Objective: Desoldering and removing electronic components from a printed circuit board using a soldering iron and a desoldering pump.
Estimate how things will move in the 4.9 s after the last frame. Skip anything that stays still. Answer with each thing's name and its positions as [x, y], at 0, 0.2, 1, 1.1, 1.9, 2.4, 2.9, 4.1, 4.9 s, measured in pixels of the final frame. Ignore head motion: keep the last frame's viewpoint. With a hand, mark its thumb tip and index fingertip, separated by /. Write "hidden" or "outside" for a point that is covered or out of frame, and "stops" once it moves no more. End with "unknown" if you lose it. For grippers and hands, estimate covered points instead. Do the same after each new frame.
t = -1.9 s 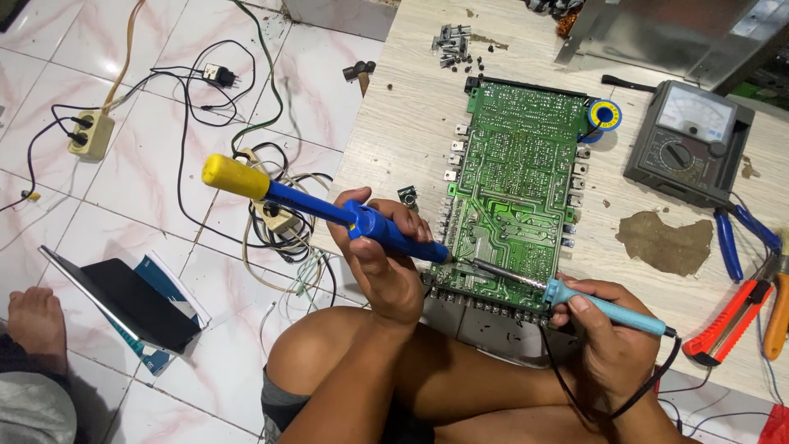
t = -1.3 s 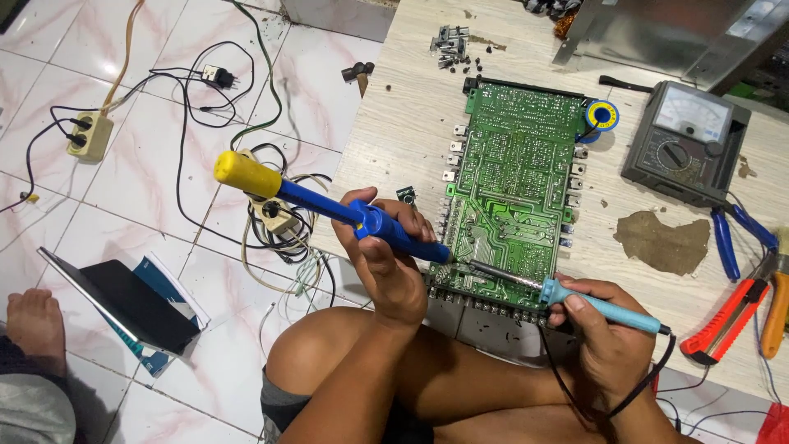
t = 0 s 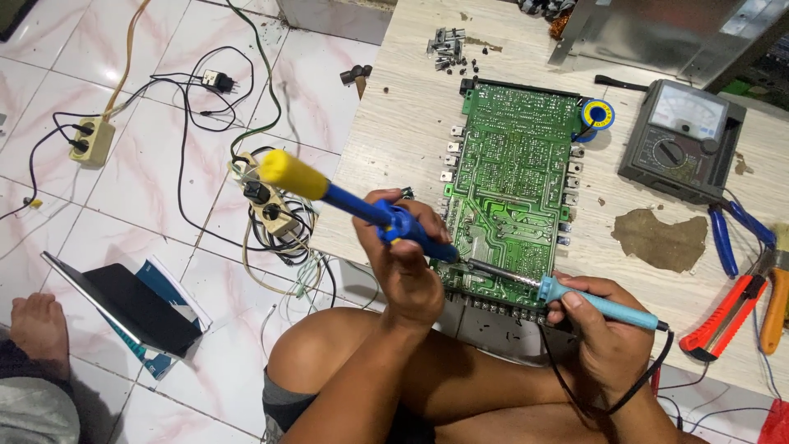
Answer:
blue and yellow desoldering pump: [392, 223] [418, 225] [510, 375] [503, 365] [332, 208] [334, 208] [348, 209] [390, 215] [372, 226]
light blue soldering iron: [555, 291] [558, 290] [603, 323] [576, 323] [571, 308] [556, 308] [555, 307] [550, 301] [612, 289]
left hand: [406, 242]/[399, 193] [439, 245]/[429, 197] [539, 380]/[535, 367] [540, 373]/[537, 366] [321, 230]/[350, 188] [312, 234]/[343, 182] [339, 235]/[359, 187] [397, 246]/[399, 190] [406, 248]/[387, 193]
right hand: [571, 299]/[567, 284] [576, 299]/[572, 284] [648, 350]/[637, 323] [627, 347]/[616, 318] [592, 323]/[590, 308] [577, 318]/[573, 307] [575, 317]/[573, 306] [567, 310]/[569, 301] [640, 302]/[638, 292]

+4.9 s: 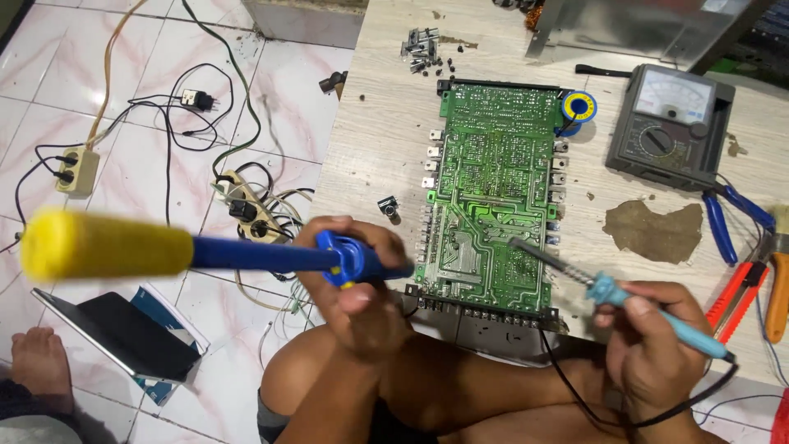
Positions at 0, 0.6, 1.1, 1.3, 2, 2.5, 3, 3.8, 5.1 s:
blue and yellow desoldering pump: [339, 260] [511, 387] [378, 237] [312, 236] [308, 229] [280, 212] [300, 213] [311, 220] [365, 224]
light blue soldering iron: [607, 291] [585, 332] [618, 309] [574, 313] [567, 312] stops
left hand: [373, 283]/[354, 223] [534, 399]/[533, 384] [392, 268]/[405, 229] [290, 254]/[340, 208] [278, 250]/[327, 207] [313, 197]/[293, 188] [334, 203]/[311, 191] [315, 223]/[324, 196] [350, 250]/[376, 191]
right hand: [636, 303]/[633, 293] [626, 362]/[621, 330] [648, 321]/[644, 305] [601, 322]/[597, 311] [590, 315]/[586, 311] stops

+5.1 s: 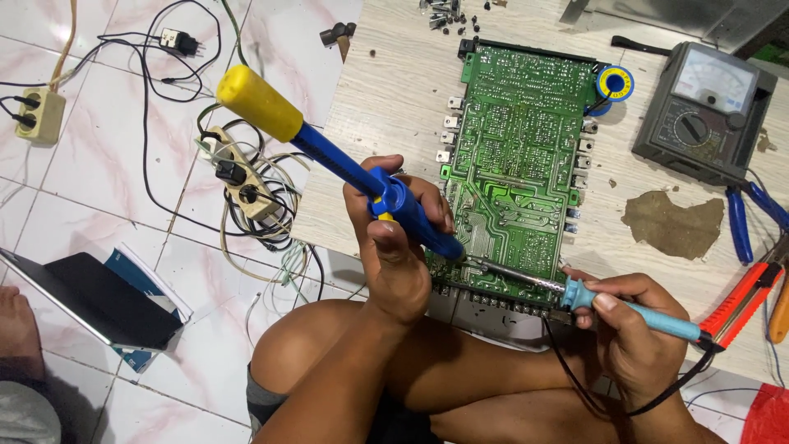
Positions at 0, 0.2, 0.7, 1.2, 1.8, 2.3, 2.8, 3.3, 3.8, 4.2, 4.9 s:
blue and yellow desoldering pump: [387, 199] [394, 199] [413, 208] [395, 225] [533, 374] [428, 222] [294, 193] [340, 191] [367, 190] [374, 187] [392, 192]
light blue soldering iron: [577, 296] [576, 295] [575, 294] [649, 291] [647, 318] [660, 308] [579, 318] [571, 309] [573, 309] [572, 308] [568, 305]
left hand: [375, 231]/[397, 160] [383, 235]/[403, 161] [415, 247]/[422, 169] [425, 257]/[406, 180] [550, 386]/[542, 366] [456, 255]/[431, 212] [257, 229]/[313, 155] [317, 228]/[356, 156] [351, 224]/[383, 152] [360, 220]/[390, 150] [390, 225]/[410, 153]
right hand: [605, 302]/[598, 295] [603, 301]/[597, 292] [601, 301]/[596, 293] [684, 305]/[682, 292] [683, 344]/[680, 321] [686, 332]/[692, 311] [603, 331]/[605, 324] [596, 319]/[594, 314] [597, 319]/[597, 314] [595, 318]/[595, 314] [589, 313]/[592, 311]

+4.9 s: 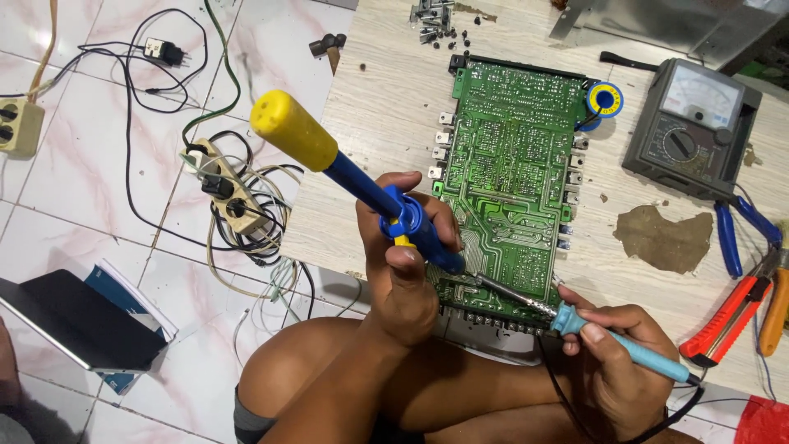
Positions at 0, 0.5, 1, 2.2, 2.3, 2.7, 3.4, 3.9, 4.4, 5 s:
blue and yellow desoldering pump: [398, 217] [452, 242] [506, 346] [339, 214] [341, 216] [347, 219] stops
light blue soldering iron: [568, 321] [575, 321] [758, 320] [575, 325] stops
left hand: [399, 255]/[415, 175] [477, 272]/[469, 210] [519, 400]/[491, 331] [387, 216]/[363, 200] [386, 218]/[364, 198] [394, 220]/[374, 204] stops
right hand: [590, 329]/[593, 327] [597, 330]/[602, 327] outside/[773, 336] [599, 342]/[602, 332] [596, 341]/[598, 333] [594, 341]/[597, 333] [592, 338]/[592, 331] [596, 340]/[598, 333] stops

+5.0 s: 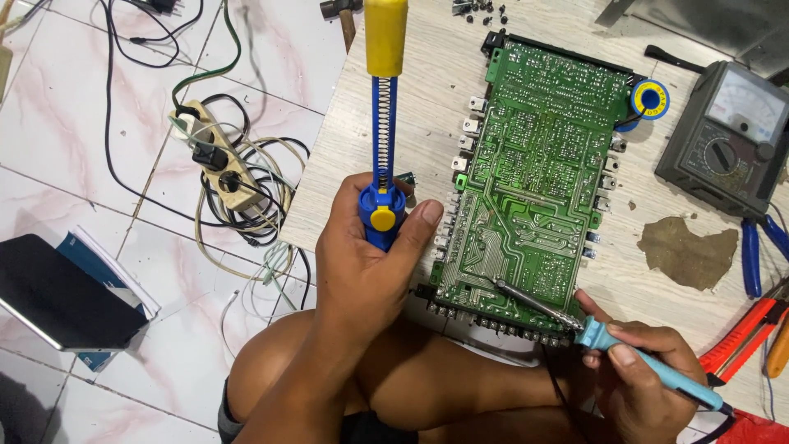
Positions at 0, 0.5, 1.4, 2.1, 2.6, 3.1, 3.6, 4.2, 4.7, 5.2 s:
blue and yellow desoldering pump: [382, 208] [383, 208] [356, 135] [360, 148] [369, 158] stops
light blue soldering iron: [595, 334] [594, 333] [726, 315] outside outside outside outside outside [652, 418] [642, 392]
left hand: [433, 212]/[409, 191] [434, 210]/[409, 188] [358, 186]/[350, 145] [373, 221]/[315, 181] outside outside outside outside [710, 411]/[711, 409] outside
right hand: [622, 350]/[625, 345] [618, 349]/[621, 340] [783, 360]/[778, 336] outside outside outside outside outside outside/[676, 441] [642, 423]/[623, 395]

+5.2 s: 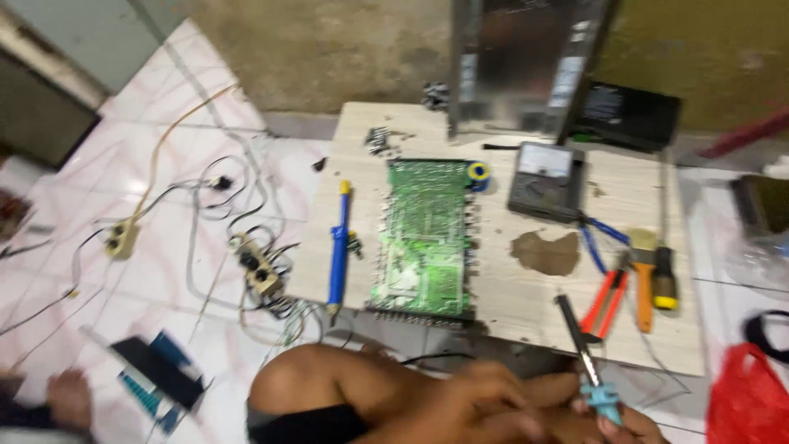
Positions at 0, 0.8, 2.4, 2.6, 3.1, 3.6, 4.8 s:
light blue soldering iron: [600, 397] outside [306, 182] [315, 188] stops
dark green capacitor: [357, 250] [357, 250] [357, 250] [357, 250] [388, 281] [460, 353] [415, 350]
left hand: [523, 424]/[532, 408] outside [306, 198]/[300, 201] [289, 193]/[288, 189] [352, 255]/[353, 249] [459, 368]/[460, 349] [423, 365]/[421, 339]
right hand: [602, 422]/[580, 401] [617, 364]/[617, 333] [611, 314]/[619, 295] [607, 320]/[617, 303] [594, 340]/[604, 319] [488, 383]/[496, 355] [469, 381]/[472, 354]

